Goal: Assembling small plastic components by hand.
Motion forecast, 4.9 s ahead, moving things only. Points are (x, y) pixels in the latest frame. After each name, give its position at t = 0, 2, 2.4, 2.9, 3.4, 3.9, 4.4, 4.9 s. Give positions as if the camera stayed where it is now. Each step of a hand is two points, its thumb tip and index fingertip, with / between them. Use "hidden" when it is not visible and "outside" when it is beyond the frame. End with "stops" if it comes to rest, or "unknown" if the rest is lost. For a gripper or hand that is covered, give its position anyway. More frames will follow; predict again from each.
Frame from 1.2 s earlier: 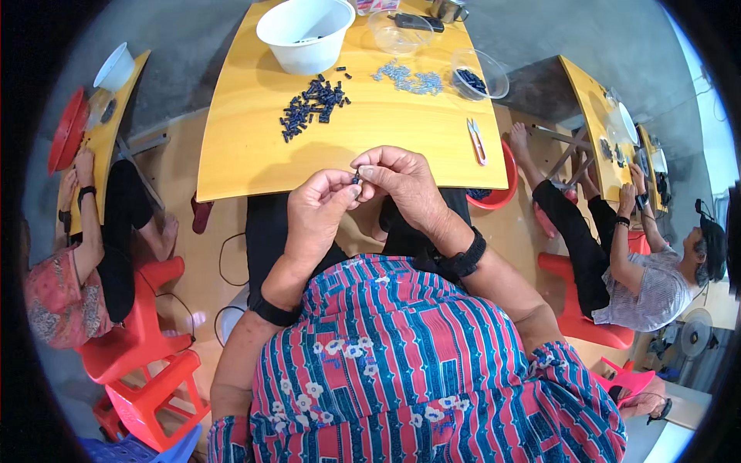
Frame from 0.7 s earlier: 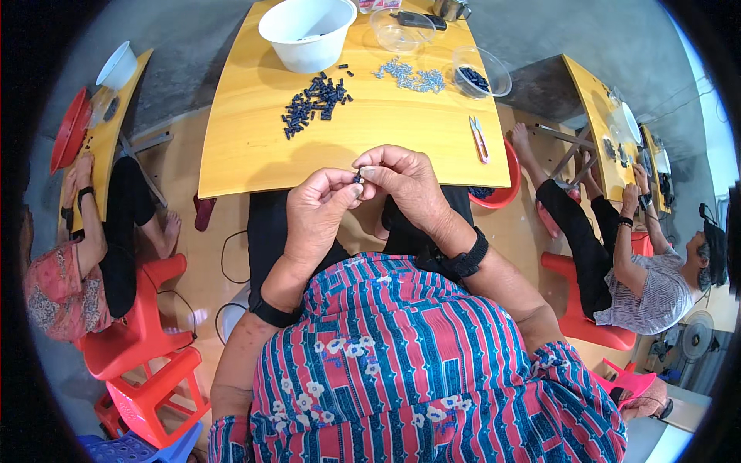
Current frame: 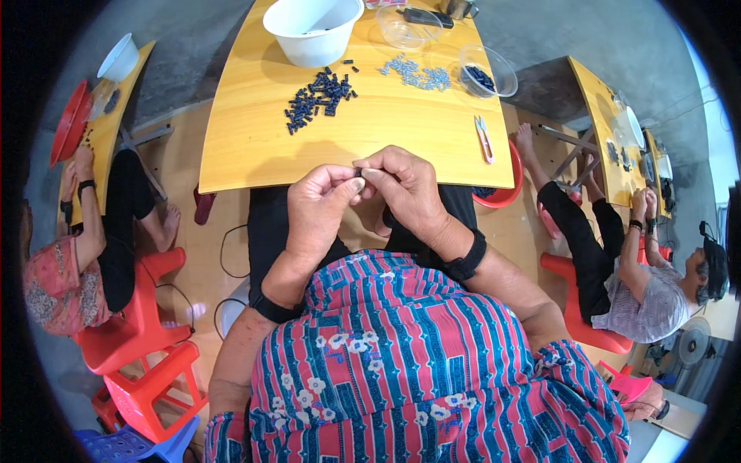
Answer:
small black plastic assembly: (358, 172) (368, 168) (367, 171) (445, 89) hidden hidden hidden hidden
small black plastic sleeve: (347, 61) (347, 61) (347, 61) (347, 61) (347, 61) (355, 81) (363, 102) (382, 110)
left hand: (356, 181)/(358, 176) (381, 184)/(375, 149) (381, 185)/(371, 152) (356, 184)/(360, 153) (355, 163)/(363, 145) stops
right hand: (364, 175)/(361, 170) (367, 180)/(367, 155) (364, 183)/(365, 160) (443, 102)/(446, 85) (432, 81)/(426, 64) (358, 80)/(343, 71) (375, 111)/(365, 100) (379, 121)/(374, 106)

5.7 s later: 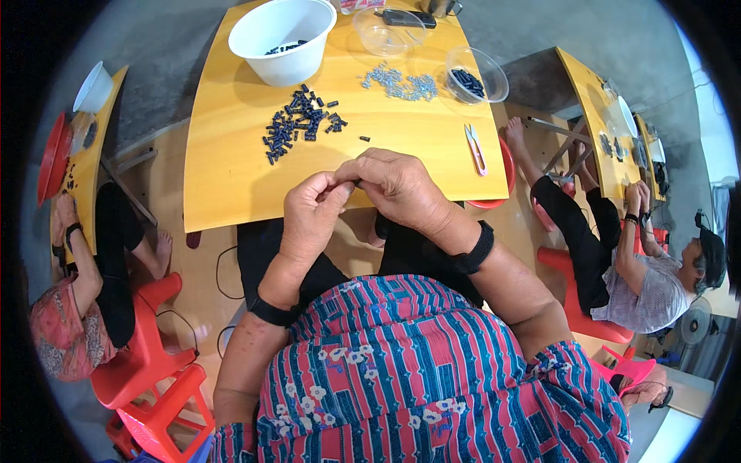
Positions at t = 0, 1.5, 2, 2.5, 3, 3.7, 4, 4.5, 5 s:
left hand: (348, 186)/(348, 183) (353, 176)/(348, 171) (355, 176)/(351, 173) (353, 171)/(349, 169) (356, 173)/(351, 169) (353, 172)/(351, 167) (351, 172)/(348, 169) (347, 169)/(347, 170) (345, 165)/(346, 169)
right hand: (364, 184)/(345, 176) (397, 103)/(396, 104) (396, 101)/(394, 102) (393, 127)/(396, 126) (368, 162)/(360, 150) (358, 168)/(356, 158) (357, 169)/(354, 160) (361, 161)/(356, 147) (353, 174)/(351, 158)

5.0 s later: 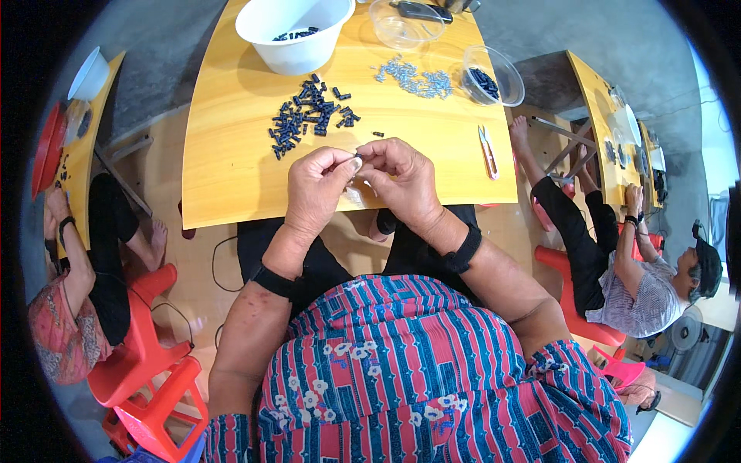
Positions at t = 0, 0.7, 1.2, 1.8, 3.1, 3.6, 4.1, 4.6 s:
small black plastic cap: (377, 134) (377, 134) (377, 134) (377, 134) (365, 153) stops
right hand: (362, 172)/(361, 155) (363, 172)/(362, 158) (358, 172)/(365, 155) (360, 175)/(363, 160) (374, 155)/(371, 149) (372, 158)/(370, 149) (371, 157)/(366, 148) (367, 156)/(360, 144)

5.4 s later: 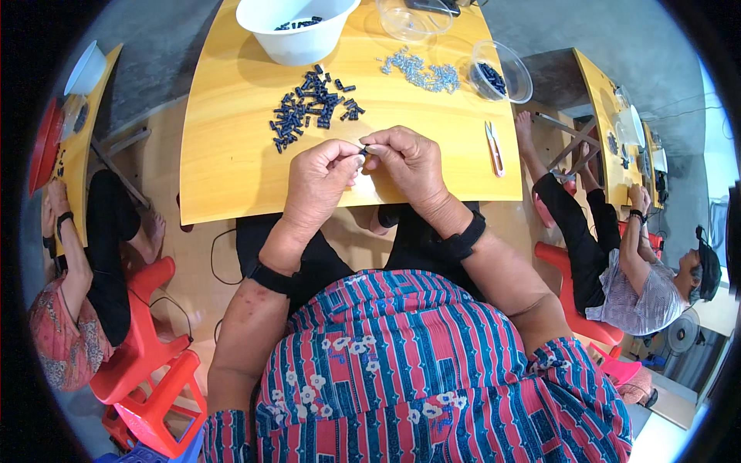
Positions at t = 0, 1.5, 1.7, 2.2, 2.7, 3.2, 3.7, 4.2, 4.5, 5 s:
right hand: (372, 149)/(364, 145) (367, 143)/(359, 141) (368, 142)/(359, 141) (368, 142)/(361, 143) (369, 147)/(361, 133) (358, 163)/(361, 133) (361, 163)/(365, 141) (360, 161)/(364, 137) (361, 164)/(362, 139) (358, 168)/(357, 143)

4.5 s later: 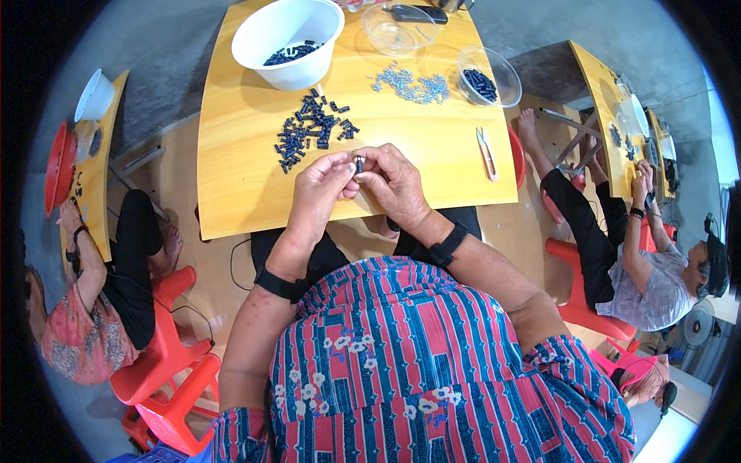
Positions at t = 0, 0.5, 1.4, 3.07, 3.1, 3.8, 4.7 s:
left hand: (349, 163)/(357, 164) (351, 167)/(357, 170) (359, 179)/(354, 149) (359, 185)/(354, 150) (360, 183)/(356, 149) (363, 189)/(366, 180) (351, 166)/(360, 165)
right hand: (359, 177)/(359, 155) (357, 182)/(354, 159) (357, 180)/(355, 155) (486, 84)/(492, 71) (497, 80)/(502, 66) (362, 112)/(358, 103) (374, 159)/(377, 154)

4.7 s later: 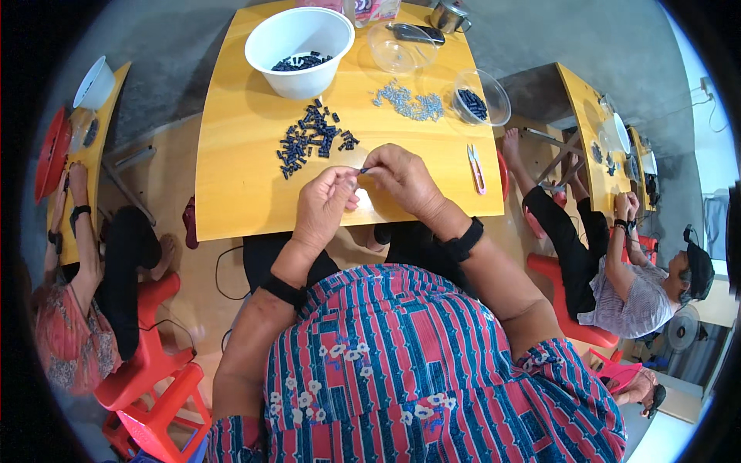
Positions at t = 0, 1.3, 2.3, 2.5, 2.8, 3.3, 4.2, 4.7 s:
small black plastic sleeve: (364, 170) (358, 188) (359, 190) (358, 189) (359, 190) (359, 189) (380, 150) (383, 140)
left hand: (349, 177)/(357, 177) (357, 196)/(356, 195) (357, 197)/(357, 194) (357, 196)/(357, 194) (357, 196)/(357, 194) (357, 196)/(356, 194) (377, 156)/(384, 159) (377, 130)/(384, 137)
right hand: (371, 172)/(374, 166) (390, 153)/(388, 145) (418, 131)/(416, 124) (418, 128)/(414, 122) (418, 128)/(414, 124) (415, 128)/(411, 126) (411, 131)/(412, 128) (409, 132)/(409, 129)

